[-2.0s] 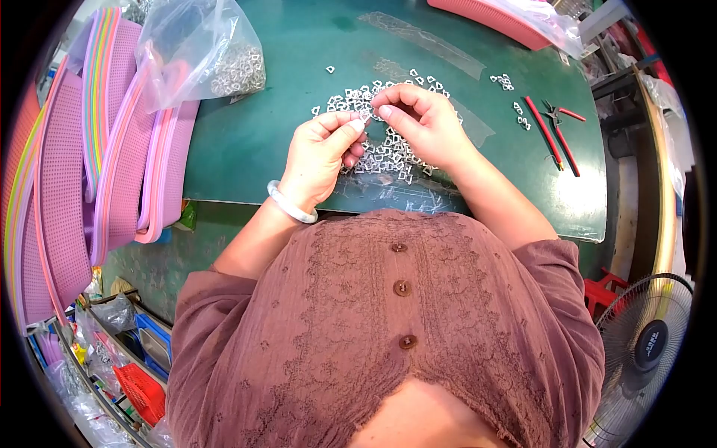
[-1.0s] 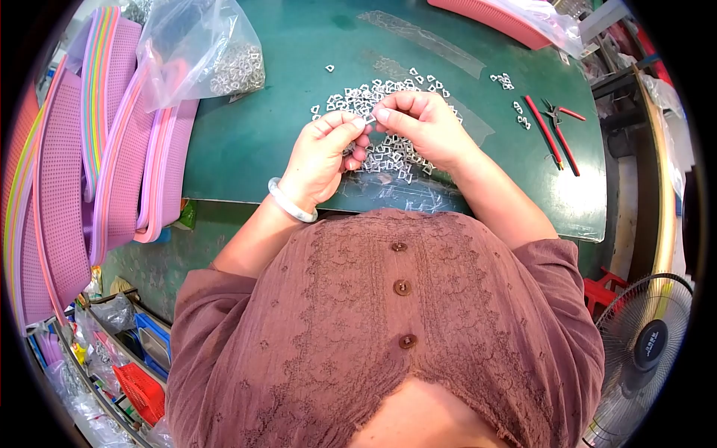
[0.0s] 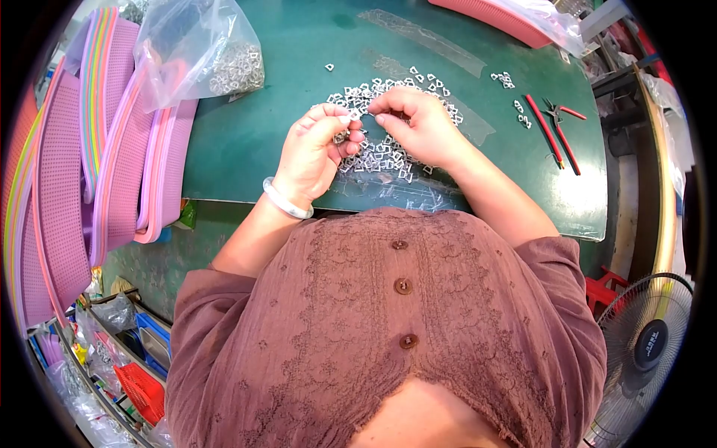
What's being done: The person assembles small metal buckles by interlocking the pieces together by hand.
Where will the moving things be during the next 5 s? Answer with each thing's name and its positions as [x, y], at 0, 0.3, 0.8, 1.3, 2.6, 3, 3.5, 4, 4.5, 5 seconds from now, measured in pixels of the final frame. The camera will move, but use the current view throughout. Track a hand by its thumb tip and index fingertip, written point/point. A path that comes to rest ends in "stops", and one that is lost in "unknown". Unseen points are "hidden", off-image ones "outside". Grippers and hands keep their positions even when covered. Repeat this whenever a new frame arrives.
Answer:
handful of metal buckles: [341, 137] [332, 133] [340, 147] [346, 144] [340, 138] [335, 140] [351, 152] stops
left hand: [343, 118]/[348, 116] [324, 116]/[333, 114] [351, 120]/[355, 121] [358, 116]/[361, 120] [342, 116]/[347, 118] [335, 120]/[345, 118] [367, 126]/[374, 131] [362, 118]/[367, 125] stops
right hand: [382, 119]/[374, 112] [373, 131]/[368, 125] [375, 121]/[377, 119] [381, 113]/[377, 122] [381, 123]/[376, 116] [386, 147]/[381, 139] [381, 114]/[377, 109] [385, 112]/[375, 99] [384, 116]/[373, 106] [382, 119]/[374, 115]

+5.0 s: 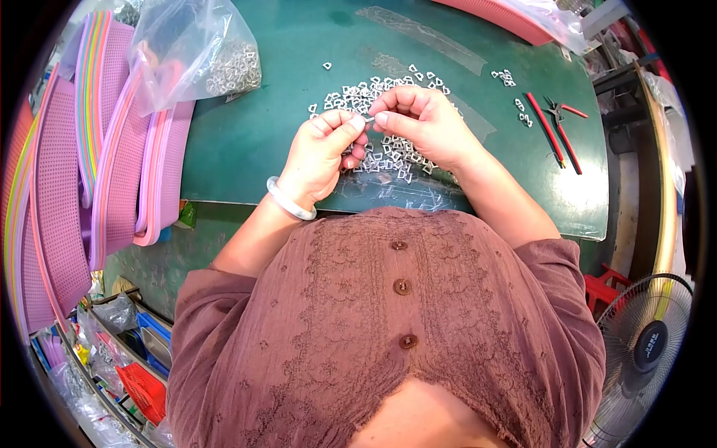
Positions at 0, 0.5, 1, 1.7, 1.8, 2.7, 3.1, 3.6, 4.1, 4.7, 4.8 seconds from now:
small metal buckle: [370, 119] [368, 121] [368, 119] [497, 74] [496, 74] hidden hidden hidden hidden hidden hidden
handful of metal buckles: [347, 149] hidden hidden [333, 152] [322, 147] hidden hidden hidden hidden hidden hidden
left hand: [359, 120]/[364, 125] [358, 121]/[362, 123] [359, 120]/[361, 122] [344, 125]/[357, 124] [334, 122]/[345, 119] outside [342, 134]/[333, 106] [372, 142]/[375, 124] [373, 131]/[374, 122] [376, 119]/[378, 115] [377, 124]/[377, 118]
right hand: [380, 119]/[372, 115] [378, 125]/[372, 117] [378, 126]/[372, 119] [508, 63]/[505, 61] [509, 68]/[508, 69] [456, 114]/[447, 99] [439, 115]/[429, 101] [423, 111]/[411, 99] [413, 109]/[412, 105] [412, 118]/[407, 110] [413, 129]/[404, 118]

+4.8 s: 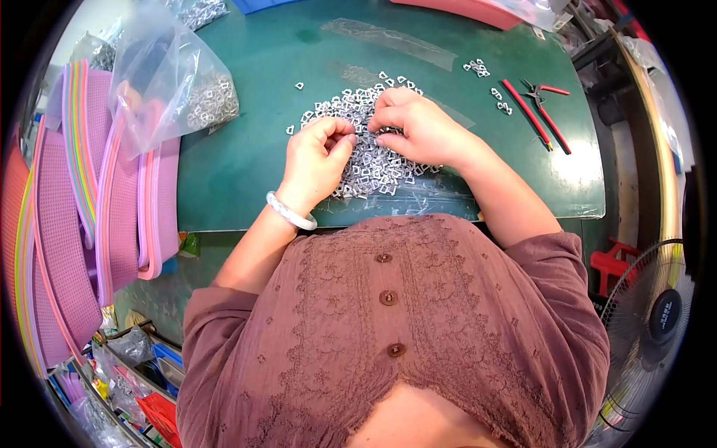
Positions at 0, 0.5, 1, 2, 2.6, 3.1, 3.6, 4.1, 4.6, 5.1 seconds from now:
left hand: [351, 138]/[351, 132] [365, 142]/[362, 134] [366, 142]/[365, 135] [369, 132]/[360, 119] [366, 129]/[362, 117] [375, 152]/[367, 144] [356, 115]/[359, 105] [358, 115]/[359, 110] [356, 116]/[364, 112] [356, 119]/[370, 114]
right hand: [387, 138]/[377, 128] [387, 137]/[381, 130] [387, 126]/[382, 123] [377, 123]/[373, 127] [377, 117]/[375, 123] [381, 116]/[381, 118] [380, 122]/[376, 121] [377, 121]/[374, 122] [378, 113]/[374, 119] unknown

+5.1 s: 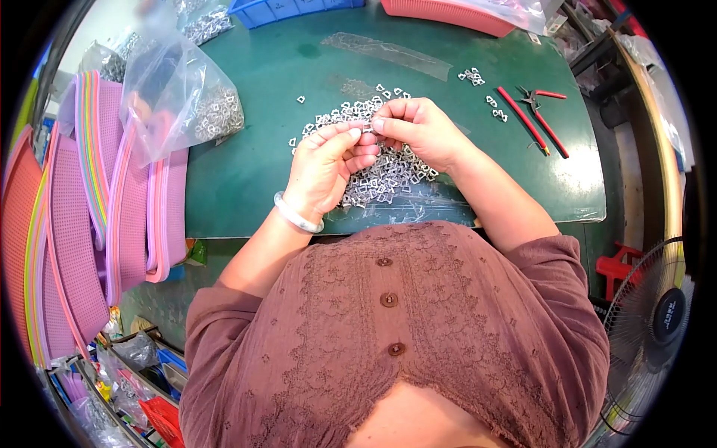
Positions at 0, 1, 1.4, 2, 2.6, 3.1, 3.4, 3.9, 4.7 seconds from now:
small metal buckle: [367, 129] [350, 138] hidden hidden hidden hidden hidden hidden hidden
small metal buckle: hidden hidden hidden [371, 133] [368, 131] [367, 133] [366, 133] [367, 132] [350, 134]
left hand: [352, 131]/[365, 126] [343, 130]/[346, 129] [353, 142]/[356, 139] [364, 139]/[368, 139] [361, 135]/[364, 138] [356, 133]/[364, 139] [352, 131]/[362, 136] [353, 132]/[358, 136] [344, 134]/[350, 135]

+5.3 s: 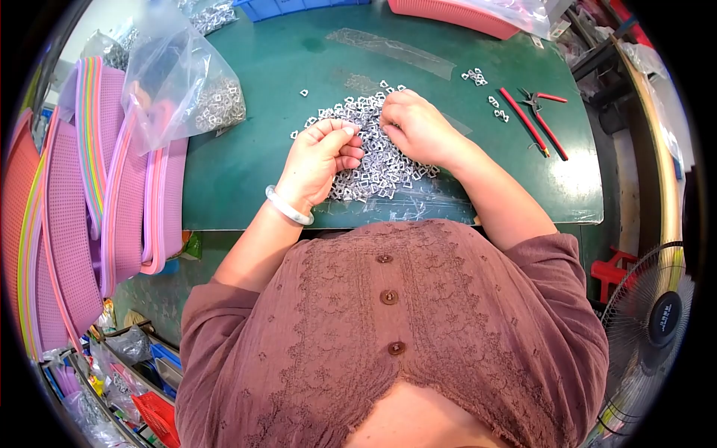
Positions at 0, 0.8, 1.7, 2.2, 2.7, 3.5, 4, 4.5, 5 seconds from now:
handful of metal buckles: hidden [340, 144] [340, 161] [337, 160] [337, 162] [337, 167] [336, 154] [338, 170] [337, 163]
left hand: [348, 129]/[356, 130] [338, 122]/[358, 126] [349, 129]/[355, 134] [349, 129]/[352, 132] [352, 132]/[357, 137] [353, 134]/[356, 132] [334, 136]/[340, 130] [349, 138]/[356, 142] [350, 132]/[352, 137]
right hand: [388, 126]/[389, 124] [372, 125]/[365, 117] [372, 135]/[368, 127] [372, 130]/[367, 125] [374, 135]/[372, 129] [377, 129]/[372, 117] [384, 134]/[378, 125] [376, 133]/[374, 126] [372, 132]/[368, 128]

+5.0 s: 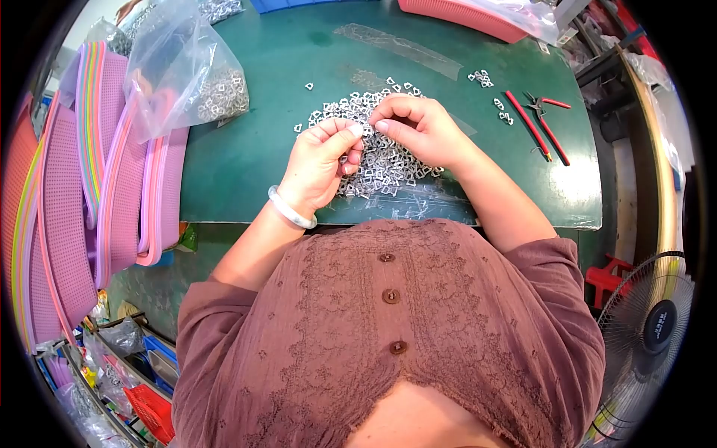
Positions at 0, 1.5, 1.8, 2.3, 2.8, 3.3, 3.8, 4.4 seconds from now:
small metal buckle: hidden hidden hidden hidden [370, 122] [384, 103] [507, 92] [507, 95]
right hand: [379, 128]/[375, 124] [382, 129]/[373, 127] [393, 120]/[384, 117] [384, 127]/[385, 119] [378, 124]/[380, 121] [394, 103]/[393, 99] [512, 90]/[512, 89] [506, 76]/[506, 71]

